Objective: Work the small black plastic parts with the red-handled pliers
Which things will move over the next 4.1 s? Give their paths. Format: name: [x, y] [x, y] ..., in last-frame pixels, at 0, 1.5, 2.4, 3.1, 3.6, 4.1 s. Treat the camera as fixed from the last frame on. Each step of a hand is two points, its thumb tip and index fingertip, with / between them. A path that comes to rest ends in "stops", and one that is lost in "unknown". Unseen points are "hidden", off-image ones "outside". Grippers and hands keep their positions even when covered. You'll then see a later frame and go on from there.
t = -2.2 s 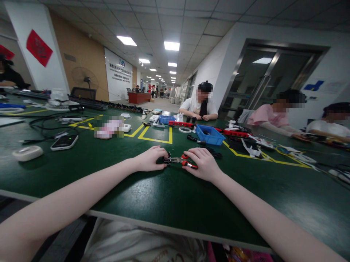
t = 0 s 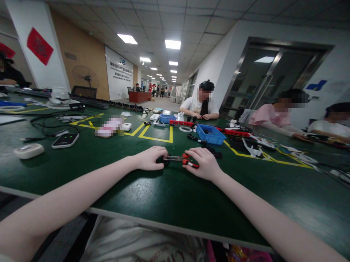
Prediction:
left hand: [163, 164]/[166, 161] [167, 166]/[166, 162] [167, 157]/[165, 158] [166, 158]/[164, 158] [166, 158]/[164, 156] [165, 163]/[167, 158]

